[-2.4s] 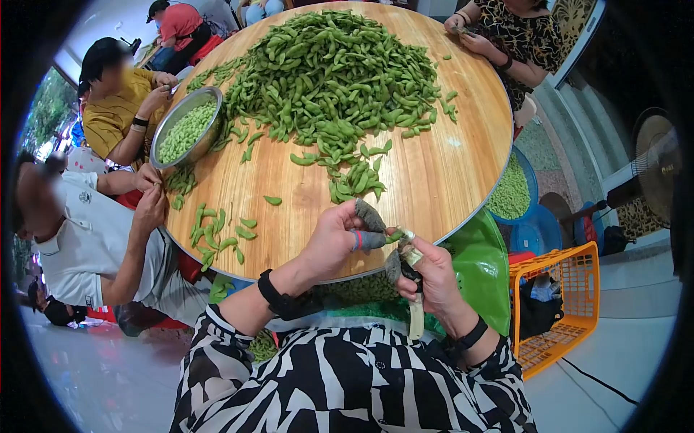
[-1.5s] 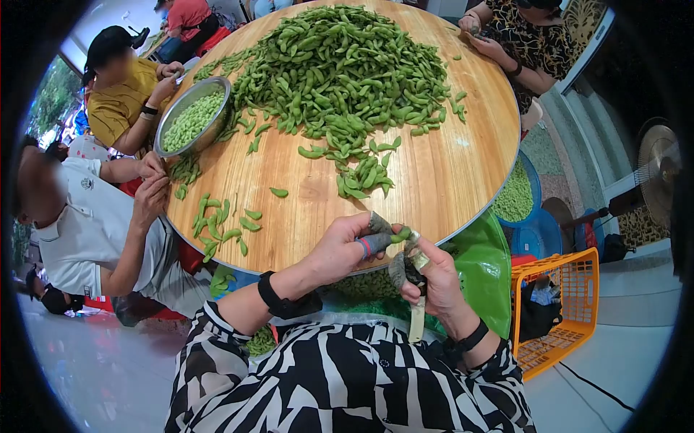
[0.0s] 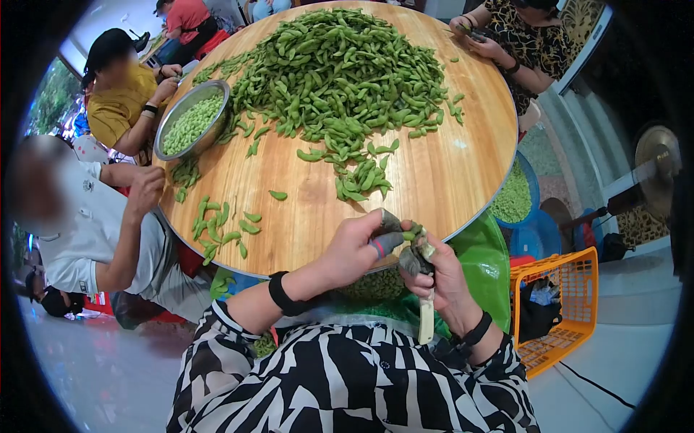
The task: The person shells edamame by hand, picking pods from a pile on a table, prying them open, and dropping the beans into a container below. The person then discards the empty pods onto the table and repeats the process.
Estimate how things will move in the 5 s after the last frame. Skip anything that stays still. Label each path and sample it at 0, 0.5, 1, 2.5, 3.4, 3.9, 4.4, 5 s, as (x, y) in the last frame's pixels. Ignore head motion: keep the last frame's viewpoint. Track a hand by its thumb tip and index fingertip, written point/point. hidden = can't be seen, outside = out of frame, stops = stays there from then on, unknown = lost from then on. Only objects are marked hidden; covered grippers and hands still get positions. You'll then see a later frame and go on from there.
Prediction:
small knife with pale handle: (425, 297) (426, 298) (433, 293) (430, 297) (419, 291) (414, 290) (413, 289) (405, 296)
green edamame pod: (407, 235) (409, 237) (406, 261) hidden hidden (280, 221) stops
green edamame pod: hidden hidden hidden hidden (342, 193) (363, 212) (374, 226) (383, 241)
left hand: (399, 242)/(407, 233) (395, 237)/(397, 243) (393, 262)/(398, 265) (343, 257)/(348, 244) (341, 196)/(349, 192) (359, 217)/(370, 208) (378, 230)/(381, 210) (375, 243)/(377, 233)
right hand: (426, 243)/(402, 230) (420, 246)/(400, 236) (415, 254)/(412, 256) (414, 260)/(409, 260) (417, 246)/(397, 246) (407, 244)/(388, 237) (412, 242)/(390, 234) (398, 254)/(380, 244)

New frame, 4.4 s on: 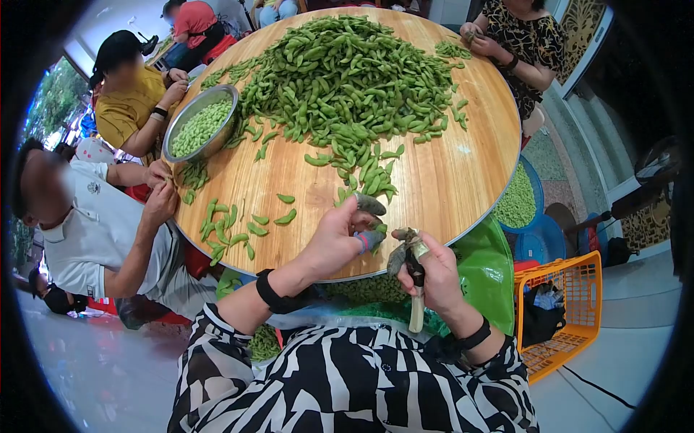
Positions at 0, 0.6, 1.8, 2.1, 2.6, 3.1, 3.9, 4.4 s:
green edamame pod: (380, 228) (388, 243) (384, 234) (387, 236) (389, 238) (400, 248) (424, 272) (344, 244)
left hand: (383, 233)/(386, 213) (381, 246)/(383, 236) (372, 241)/(375, 228) (378, 242)/(377, 227) (379, 244)/(376, 231) (389, 252)/(390, 233) (420, 258)/(424, 253) (338, 245)/(343, 237)
right hand: (417, 244)/(395, 237) (403, 257)/(386, 246) (403, 248)/(382, 232) (403, 253)/(386, 233) (405, 255)/(387, 233) (413, 263)/(398, 242) (436, 286)/(423, 263) (411, 295)/(410, 279)

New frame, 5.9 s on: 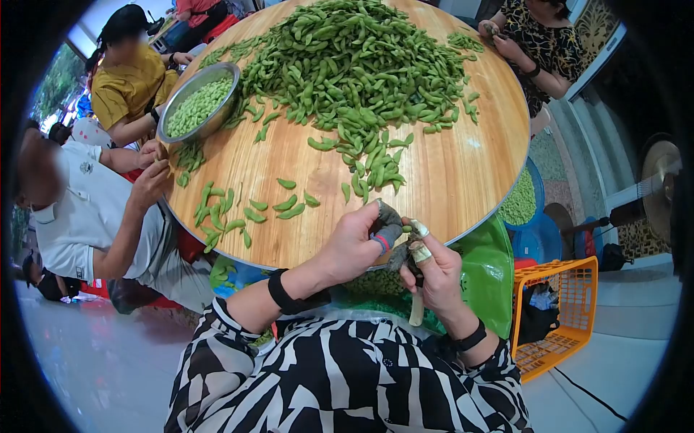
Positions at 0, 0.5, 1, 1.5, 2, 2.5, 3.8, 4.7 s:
small knife with pale handle: (419, 286) (424, 293) (424, 292) (418, 288) (421, 292) (426, 295) (440, 307) (434, 294)
green edamame pod: (406, 229) (406, 248) (404, 238) (401, 234) (404, 234) (394, 255) (408, 272) hidden
left hand: (397, 230)/(403, 224) (395, 234)/(407, 241) (392, 242)/(393, 228) (396, 245)/(394, 239) (385, 251)/(391, 237) (379, 255)/(376, 247) (403, 266)/(405, 256) (369, 215)/(370, 208)
right hand: (416, 246)/(403, 223) (420, 255)/(401, 238) (419, 249)/(404, 229) (407, 256)/(398, 233) (408, 257)/(397, 239) (409, 258)/(395, 242) (432, 264)/(415, 250) (442, 252)/(425, 240)

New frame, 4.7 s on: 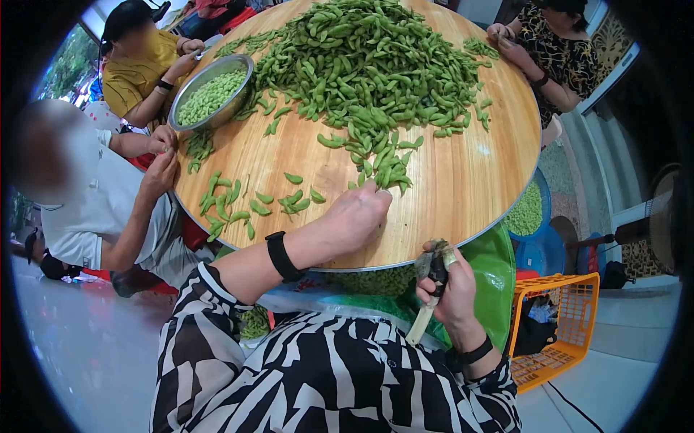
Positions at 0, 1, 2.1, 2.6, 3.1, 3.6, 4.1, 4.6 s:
small knife with pale handle: (433, 299) (416, 297) (432, 279) (427, 292) (421, 290) (419, 291) (427, 294) (428, 298)
green edamame pod: (383, 206) (405, 236) (416, 252) hidden hidden hidden hidden hidden
green edamame pod: (351, 186) (351, 186) (351, 186) (350, 190) (394, 219) (406, 235) (355, 196) (312, 165)
left hand: (374, 215)/(375, 208) (394, 241)/(395, 213) (411, 251)/(416, 232) (344, 189)/(339, 182) (386, 222)/(392, 214) (397, 237)/(397, 211) (323, 204)/(326, 194) (376, 212)/(371, 203)
right hand: (443, 257)/(427, 244) (416, 254)/(401, 229) (417, 269)/(418, 246) (422, 263)/(407, 256) (422, 251)/(407, 225) (414, 252)/(402, 226) (422, 259)/(409, 239) (418, 261)/(404, 244)

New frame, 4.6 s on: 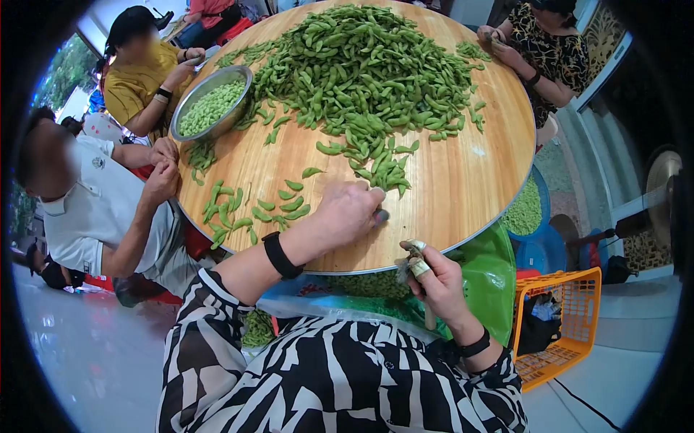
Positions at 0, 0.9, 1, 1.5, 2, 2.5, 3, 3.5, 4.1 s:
small knife with pale handle: (428, 297) (416, 289) (413, 290) (413, 291) (426, 290) (417, 291) (429, 296) (418, 285) (413, 287)
green edamame pod: (378, 208) (387, 226) (392, 230) (395, 236) (407, 254) (394, 284) (273, 178) stops
green edamame pod: hidden hidden hidden hidden (355, 206) (355, 206) (360, 204) (400, 222) (396, 228)
left hand: (375, 216)/(369, 206) (375, 233)/(382, 217) (382, 238)/(389, 220) (380, 240)/(382, 212) (397, 245)/(400, 220) (383, 276)/(391, 260) (352, 209)/(347, 198) (394, 231)/(392, 215) (388, 233)/(385, 203)
right hand: (417, 261)/(403, 245) (412, 247)/(394, 229) (409, 248)/(392, 230) (405, 253)/(393, 227) (415, 269)/(407, 242) (409, 293)/(406, 276) (419, 272)/(406, 261) (417, 242)/(400, 222) (408, 246)/(394, 223)

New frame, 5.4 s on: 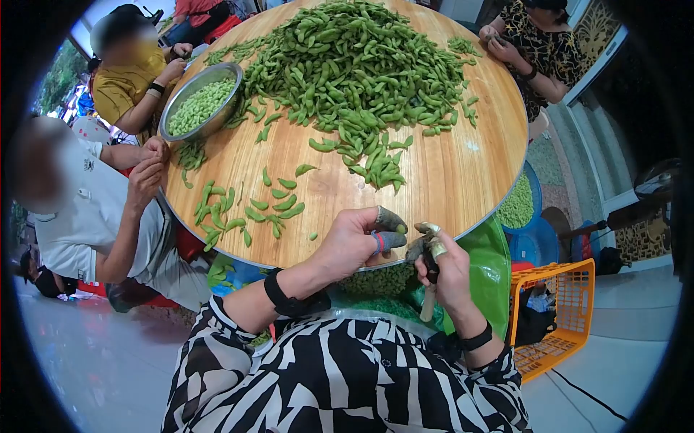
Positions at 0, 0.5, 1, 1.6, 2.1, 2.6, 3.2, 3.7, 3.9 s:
small knife with pale handle: (430, 283) (422, 289) (424, 288) (431, 280) (430, 264) (428, 270) (419, 302) (461, 225) (387, 244)
green edamame pod: (400, 228) (405, 238) (403, 245) (395, 272) (349, 244) hidden hidden hidden hidden
bunch of empty edamame pods: (227, 210) (227, 210) (227, 210) (227, 210) (227, 210) (194, 211) (169, 210) stops
green edamame pod: hidden hidden hidden hidden hidden hidden hidden (326, 172) (340, 197)
left hand: (399, 241)/(404, 232) (393, 244)/(402, 238) (394, 246)/(402, 239) (389, 264)/(390, 257) (342, 252)/(342, 240) (234, 219)/(234, 203) (319, 157)/(312, 149) (316, 185)/(320, 171) (323, 208)/(330, 193)
right hand: (434, 243)/(418, 227) (419, 252)/(402, 231) (415, 257)/(402, 235) (418, 280)/(415, 261) (417, 268)/(413, 253) (419, 273)/(412, 260) (421, 278)/(401, 258) (462, 185)/(437, 160) (383, 194)/(367, 179)

